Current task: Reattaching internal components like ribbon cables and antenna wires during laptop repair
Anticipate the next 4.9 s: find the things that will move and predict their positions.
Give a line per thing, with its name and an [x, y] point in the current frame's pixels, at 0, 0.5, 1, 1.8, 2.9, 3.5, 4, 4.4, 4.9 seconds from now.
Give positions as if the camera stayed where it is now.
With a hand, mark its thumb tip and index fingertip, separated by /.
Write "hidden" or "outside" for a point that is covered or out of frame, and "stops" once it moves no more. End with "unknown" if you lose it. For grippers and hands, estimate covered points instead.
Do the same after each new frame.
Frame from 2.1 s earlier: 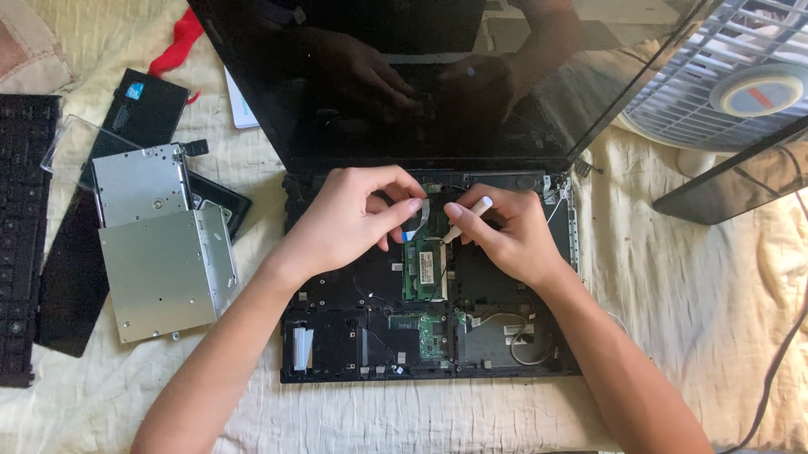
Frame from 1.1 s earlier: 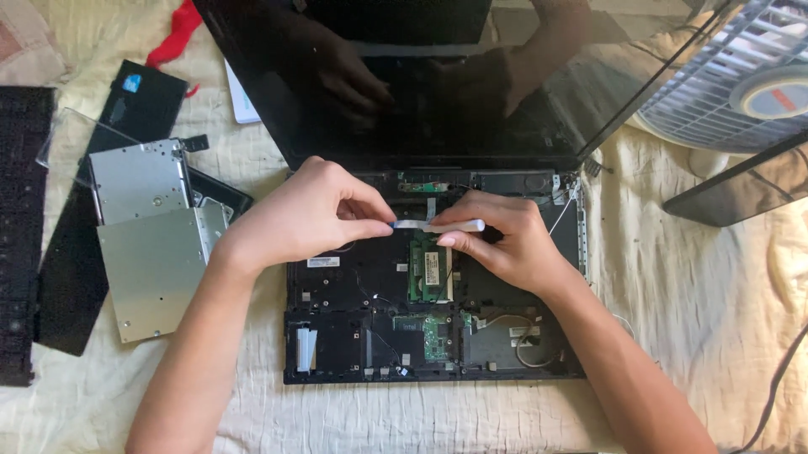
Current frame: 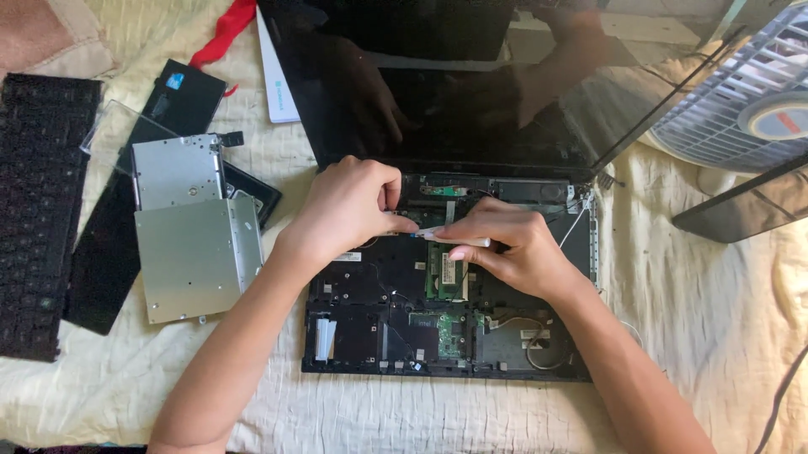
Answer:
small white screwdriver: [460, 241] [452, 243] [430, 217] hidden hidden hidden hidden hidden hidden
white ribbon cable with blue tip: [432, 231] [431, 232] [410, 219] hidden hidden hidden hidden hidden hidden
left hand: [409, 236]/[388, 215] [408, 237]/[388, 215] [409, 232]/[389, 219] [400, 225]/[378, 220] [393, 231]/[378, 220] [397, 229]/[378, 218] [396, 230]/[377, 219] [397, 230]/[378, 219] [400, 236]/[377, 219]
right hand: [447, 250]/[438, 233] [442, 255]/[436, 239] [412, 221]/[422, 219] [407, 225]/[406, 219] [401, 221]/[396, 221] [403, 224]/[412, 231] [403, 230]/[414, 238] [397, 233]/[410, 240] [400, 241]/[400, 241]

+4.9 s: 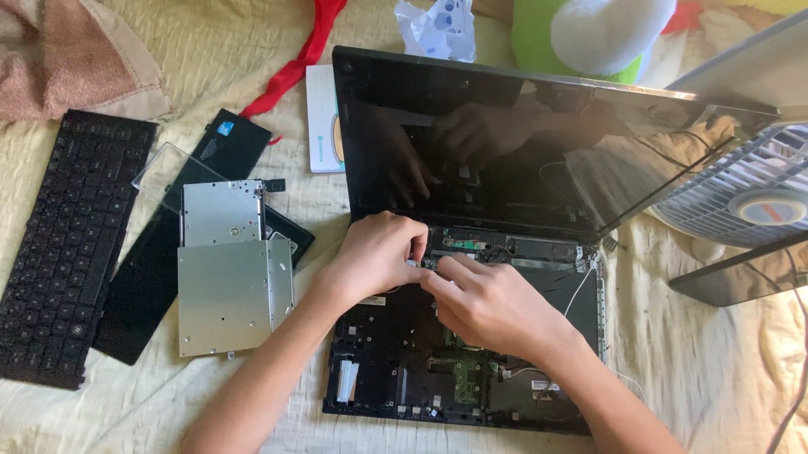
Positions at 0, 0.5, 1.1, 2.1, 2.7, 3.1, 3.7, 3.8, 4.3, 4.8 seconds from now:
small white screwdriver: hidden hidden hidden hidden hidden [452, 282] hidden hidden hidden [585, 278]
right hand: [435, 288]/[436, 288] [444, 279]/[448, 286] [440, 282]/[447, 288] [441, 281]/[430, 282] [447, 281]/[436, 282] [446, 285]/[438, 284] [436, 285]/[440, 281] [438, 282]/[439, 278] [466, 286]/[442, 264] [576, 276]/[583, 269]

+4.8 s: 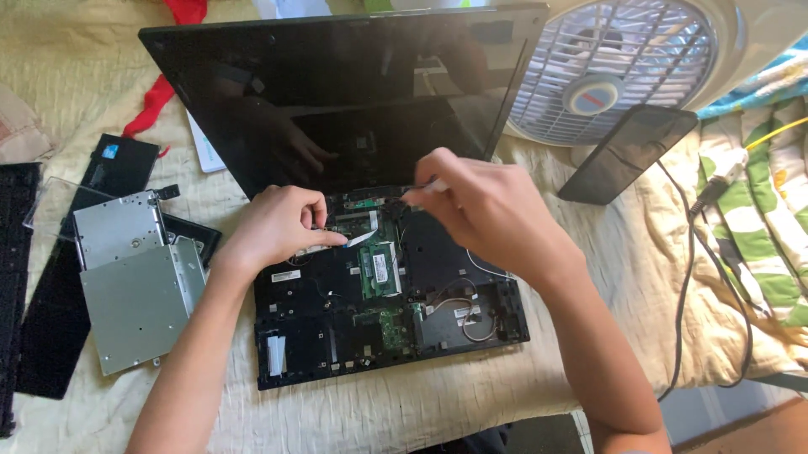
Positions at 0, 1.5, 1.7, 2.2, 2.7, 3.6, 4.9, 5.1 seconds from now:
small white screwdriver: [427, 190] [501, 173] [500, 166] [494, 166] [489, 173] [430, 181] [410, 188] [409, 184]
left hand: [337, 247]/[316, 235] [342, 243]/[316, 237] [342, 244]/[316, 238] [345, 243]/[319, 237] [347, 244]/[319, 239] [395, 239]/[405, 211] [397, 231]/[408, 207] [394, 231]/[408, 206]
right hand: [419, 191]/[422, 183] [481, 168]/[494, 165] [486, 167]/[494, 160] [489, 167]/[484, 150] [480, 176]/[478, 162] [426, 177]/[431, 173] [414, 175]/[409, 166] [411, 178]/[402, 159]

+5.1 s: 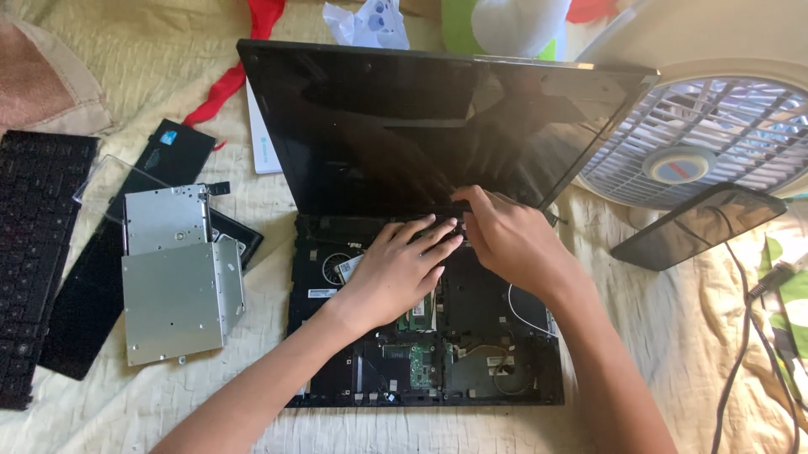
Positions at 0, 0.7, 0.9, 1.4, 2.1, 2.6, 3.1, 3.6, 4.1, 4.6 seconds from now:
right hand: [470, 216]/[463, 195] [465, 215]/[467, 204] [462, 211]/[457, 199] [470, 222]/[457, 206] [466, 214]/[453, 193] [462, 210]/[454, 198] [471, 225]/[454, 205] [467, 209]/[456, 192] [473, 222]/[461, 201] [498, 226]/[491, 224]

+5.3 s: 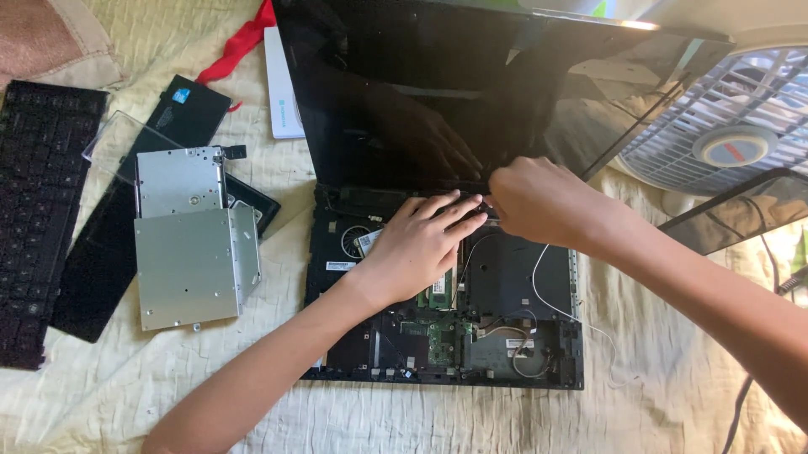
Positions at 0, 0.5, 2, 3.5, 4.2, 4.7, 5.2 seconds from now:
small white screwdriver: [489, 204] hidden hidden hidden [510, 192] [504, 192] [504, 195]
right hand: [506, 214]/[514, 215] [507, 215]/[491, 197] [502, 191]/[511, 176] [500, 190]/[499, 170] [501, 194]/[504, 177] stops

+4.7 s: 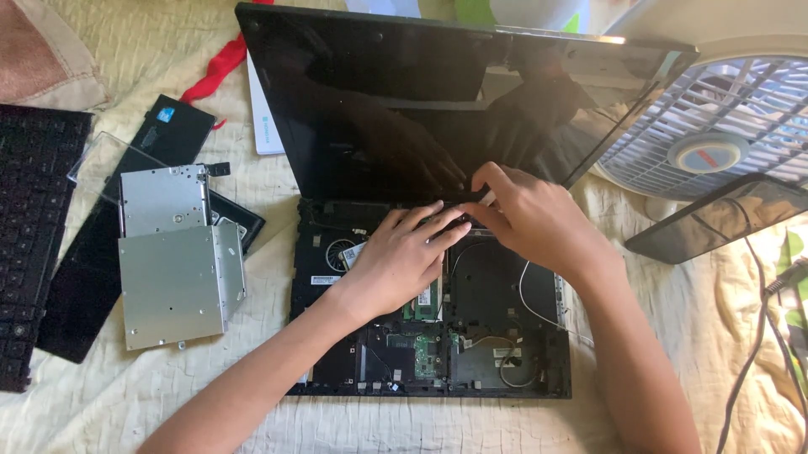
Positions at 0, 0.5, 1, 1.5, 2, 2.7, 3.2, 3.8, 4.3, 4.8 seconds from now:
small white screwdriver: [484, 202] [483, 204] [483, 207] [498, 201] [490, 203] [496, 202] [576, 206] [594, 219] [585, 224] [565, 223]
left hand: [437, 250]/[467, 228] [437, 251]/[466, 227] [438, 251]/[467, 226] [437, 251]/[466, 223] [438, 250]/[467, 225] [438, 252]/[464, 226] [439, 252]/[466, 211] [452, 237]/[478, 210] [507, 254]/[519, 222] [509, 255]/[519, 222]
right hand: [479, 208]/[479, 186] [481, 205]/[483, 190] [480, 208]/[473, 186] [494, 208]/[486, 177] [488, 211]/[478, 181] [494, 209]/[482, 180] [566, 213]/[560, 189] [597, 215]/[596, 203] [587, 217]/[588, 200] [565, 221]/[564, 202]

